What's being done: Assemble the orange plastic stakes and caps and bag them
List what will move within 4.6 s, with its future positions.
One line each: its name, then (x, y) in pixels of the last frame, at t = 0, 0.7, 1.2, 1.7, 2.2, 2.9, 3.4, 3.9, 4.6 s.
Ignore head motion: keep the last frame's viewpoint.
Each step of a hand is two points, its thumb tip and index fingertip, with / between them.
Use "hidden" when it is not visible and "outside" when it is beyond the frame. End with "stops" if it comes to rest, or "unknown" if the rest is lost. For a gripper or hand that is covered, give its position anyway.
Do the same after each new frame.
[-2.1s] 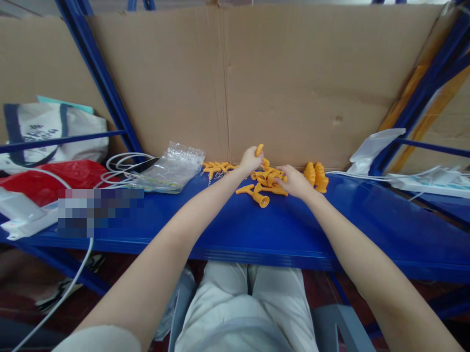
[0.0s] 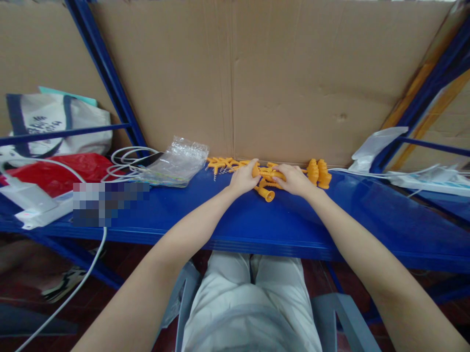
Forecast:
orange flared plastic cap: (278, 175) (279, 177) (281, 177) (281, 176) (283, 175) (289, 171) (316, 163) (320, 166) (319, 167)
left hand: (258, 176)/(257, 159) (261, 178)/(257, 162) (260, 179)/(258, 163) (260, 178)/(258, 164) (261, 178)/(257, 164) (260, 179)/(255, 170) (258, 178)/(253, 168) stops
right hand: (273, 177)/(269, 170) (277, 177)/(272, 174) (277, 178)/(272, 174) (276, 178)/(272, 174) (279, 175)/(274, 172) (287, 171)/(281, 169) (310, 165)/(314, 158) (310, 179)/(312, 174) (309, 180)/(310, 174)

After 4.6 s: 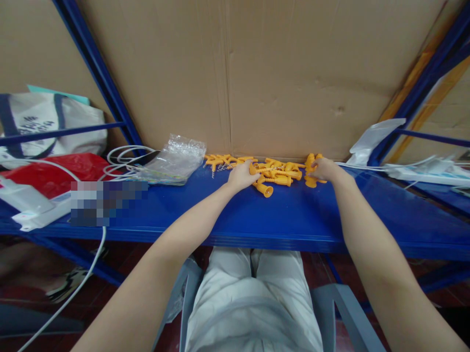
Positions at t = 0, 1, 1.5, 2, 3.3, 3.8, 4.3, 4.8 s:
orange T-handle screw stake: (254, 170) (254, 169) (253, 169) (242, 146) (237, 156) stops
orange flared plastic cap: (316, 161) (308, 175) (304, 174) (306, 169) (308, 167) hidden hidden hidden
orange T-handle screw stake: hidden hidden hidden hidden hidden (269, 160) (260, 165) (258, 163)
orange flared plastic cap: hidden hidden hidden hidden (290, 168) (284, 165) (278, 167) (276, 169)
left hand: (257, 175)/(252, 161) (256, 174)/(252, 161) (256, 173)/(251, 160) (237, 150)/(234, 132) (242, 156)/(240, 148) (267, 164)/(271, 148) (260, 168)/(260, 153) (258, 168)/(262, 162)
right hand: (307, 175)/(308, 168) (306, 178)/(300, 173) (305, 170)/(302, 165) (305, 165)/(299, 166) (288, 175)/(282, 173) (280, 164)/(275, 159) (275, 169)/(269, 164) (272, 170)/(269, 165)

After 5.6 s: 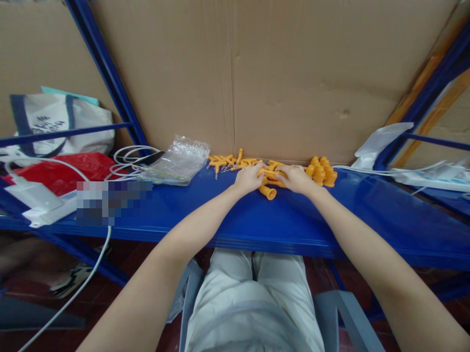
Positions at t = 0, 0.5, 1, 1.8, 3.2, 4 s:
orange flared plastic cap: (281, 175) (281, 172) (282, 172) (282, 173) (305, 163) (314, 164)
right hand: (276, 174)/(272, 171) (277, 173)/(274, 168) (279, 172)/(275, 168) (276, 174)/(272, 171) (300, 165)/(298, 162) (309, 170)/(309, 167)

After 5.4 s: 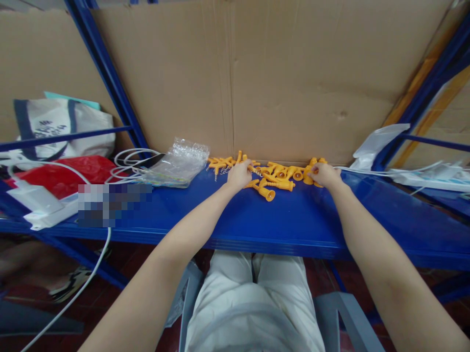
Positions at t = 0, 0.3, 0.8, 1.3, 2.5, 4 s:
orange T-handle screw stake: (250, 168) (247, 150) (245, 150) (245, 154) stops
orange flared plastic cap: hidden (260, 170) (260, 170) (260, 170) (262, 166) (275, 173)
left hand: (247, 169)/(252, 166) (244, 161)/(251, 155) (245, 160)/(246, 157) (247, 162)/(246, 159) (264, 163)/(264, 167) (269, 175)/(278, 167)
right hand: (309, 174)/(310, 173) (303, 166)/(302, 166) (284, 177)/(280, 180) (284, 178)/(282, 182) unknown

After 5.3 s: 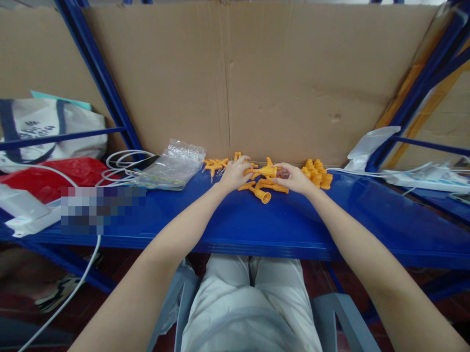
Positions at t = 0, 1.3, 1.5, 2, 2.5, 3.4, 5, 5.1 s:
orange T-handle screw stake: (250, 171) (252, 172) (252, 172) (253, 173) (252, 175) (252, 180) (241, 152) (241, 154)
orange flared plastic cap: (269, 171) (273, 170) (273, 171) (272, 171) (273, 170) (278, 164) (309, 172) (309, 170)
left hand: (251, 173)/(252, 171) (253, 173)/(255, 172) (252, 174)/(255, 172) (255, 176)/(257, 174) (259, 179)/(257, 181) (261, 179)/(257, 182) (244, 165)/(248, 169) (244, 166)/(248, 167)
right hand: (271, 179)/(270, 170) (278, 174)/(272, 166) (273, 176)/(270, 167) (275, 174)/(268, 169) (281, 170)/(270, 167) (286, 164)/(273, 160) (303, 177)/(306, 177) (303, 173)/(307, 174)

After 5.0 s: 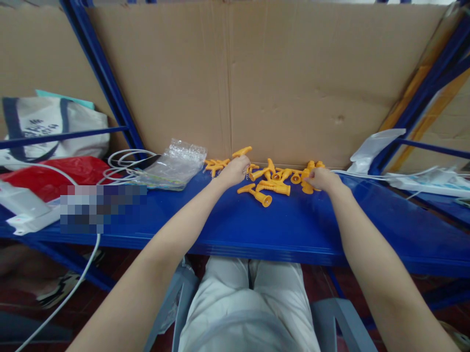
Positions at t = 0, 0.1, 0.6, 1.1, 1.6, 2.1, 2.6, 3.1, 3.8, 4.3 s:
orange T-handle screw stake: (242, 154) (242, 155) (240, 159) (236, 161) stops
orange T-handle stake with cap: (263, 172) (263, 172) (263, 172) (263, 172) (264, 170) (263, 164) (250, 167) (253, 168) (260, 171) (263, 171)
right hand: (304, 179)/(308, 179) (305, 175)/(309, 176) (299, 172)/(298, 172) (299, 175)/(296, 175) (300, 176)/(296, 175) (299, 174)/(295, 174) (290, 177)/(286, 179) (282, 180)/(277, 181) (267, 181)/(257, 174) (266, 180)/(257, 174)

